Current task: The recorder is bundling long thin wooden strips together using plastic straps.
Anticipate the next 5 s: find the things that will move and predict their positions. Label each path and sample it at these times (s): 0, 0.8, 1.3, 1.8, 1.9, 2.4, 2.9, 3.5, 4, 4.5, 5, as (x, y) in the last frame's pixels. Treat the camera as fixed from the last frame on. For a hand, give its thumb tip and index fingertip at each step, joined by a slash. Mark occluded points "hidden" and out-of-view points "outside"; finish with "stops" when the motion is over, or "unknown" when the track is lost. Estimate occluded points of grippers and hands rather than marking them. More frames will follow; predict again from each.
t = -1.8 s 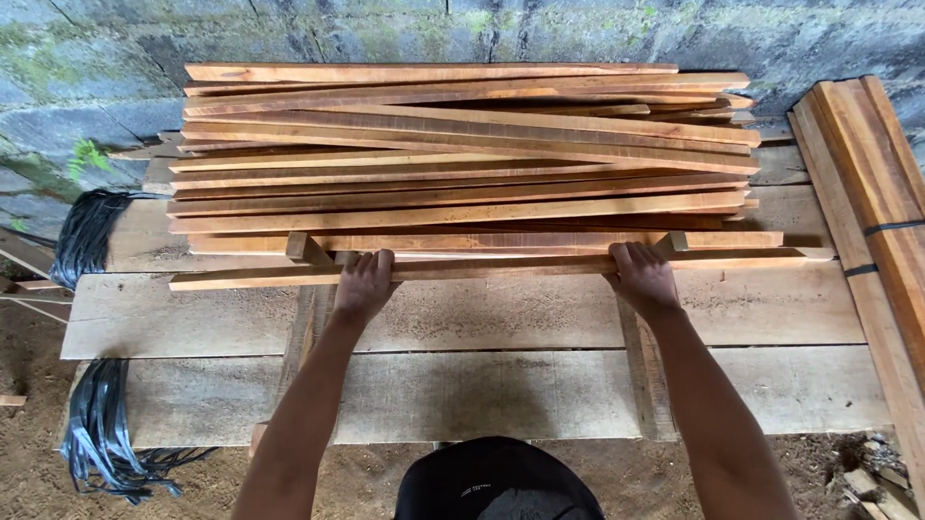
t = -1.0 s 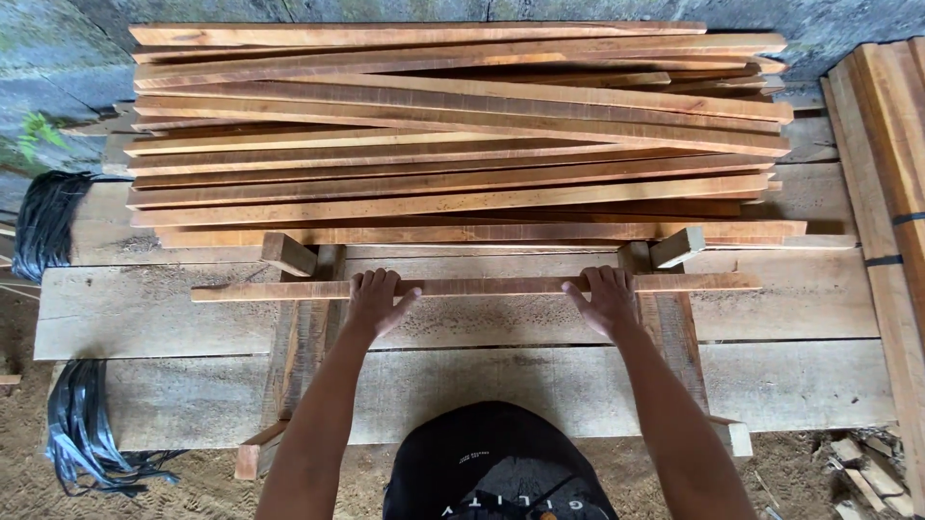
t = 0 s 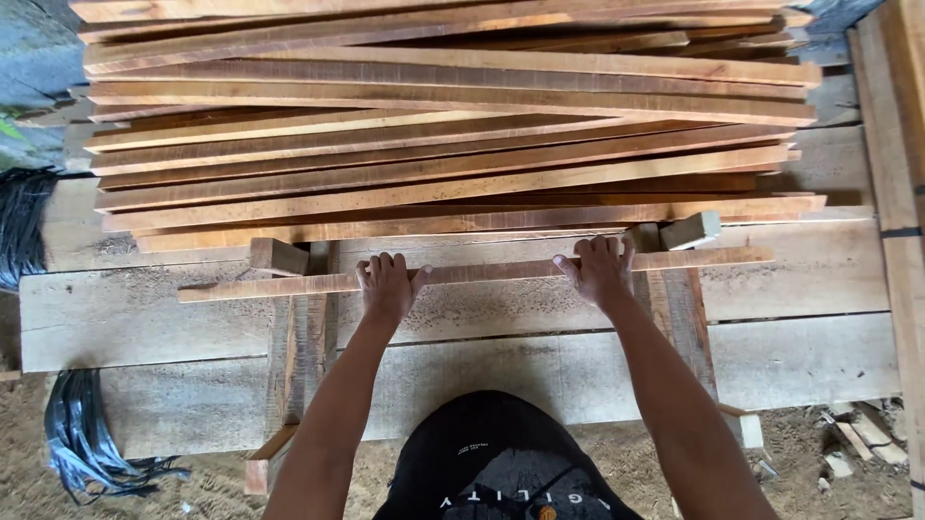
shorter reddish-brown wooden strip: (477, 273) (463, 276) (456, 271) (459, 274) (461, 275) (467, 279) (470, 283) (460, 285) (471, 277) stops
left hand: (429, 269)/(400, 271) (434, 266)/(430, 262) (433, 264)/(425, 257) (384, 267)/(370, 263) (357, 267)/(339, 263) (363, 266)/(348, 266) (359, 267)/(345, 268) (353, 266)/(349, 266) (367, 252)/(362, 250) (376, 246)/(371, 219) (374, 239)/(362, 223)
right hand: (558, 259)/(580, 255) (442, 273)/(460, 267) (540, 267)/(553, 255) (548, 259)/(565, 251) (547, 260)/(564, 258) (548, 271)/(569, 261) (530, 267)/(573, 274) (528, 266)/(572, 271) (544, 251)/(558, 239) (554, 229)/(561, 203) (558, 228)/(574, 208)

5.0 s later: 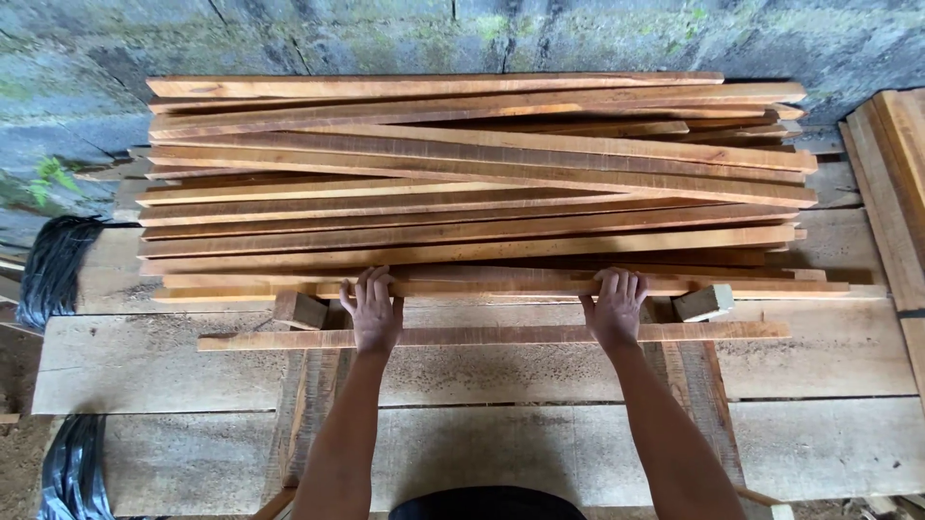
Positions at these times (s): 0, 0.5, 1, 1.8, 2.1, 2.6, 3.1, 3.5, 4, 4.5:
long orange-brown wooden strip: (499, 287) (497, 290) (503, 293) (491, 306) (504, 333) (509, 382) (511, 365) (500, 354) stops
left hand: (400, 298)/(391, 281) (403, 295)/(393, 284) (382, 279)/(382, 274) (380, 279)/(366, 281) (396, 310)/(378, 281) (402, 348)/(380, 323) (403, 347)/(384, 322) (408, 346)/(386, 320) (402, 343)/(387, 323) (402, 348)/(379, 317)
right hand: (582, 294)/(598, 275) (584, 293)/(597, 282) (596, 291)/(611, 266) (633, 291)/(640, 273) (641, 298)/(648, 283) (607, 339)/(624, 314) (603, 341)/(615, 313) (591, 347)/(603, 314) (609, 342)/(613, 322) (602, 347)/(621, 315)

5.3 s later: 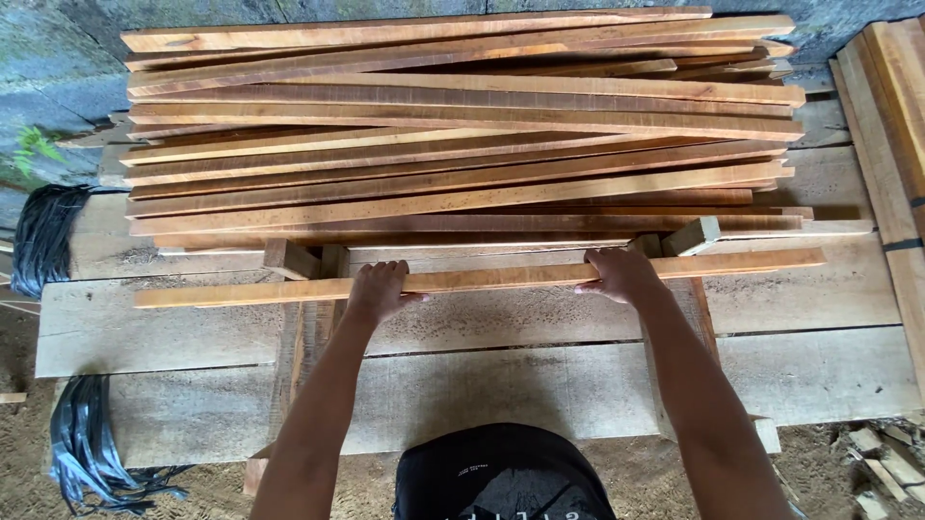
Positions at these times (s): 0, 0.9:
left hand: (419, 300)/(401, 277) (439, 295)/(428, 276)
right hand: (581, 291)/(592, 267) (551, 290)/(563, 275)

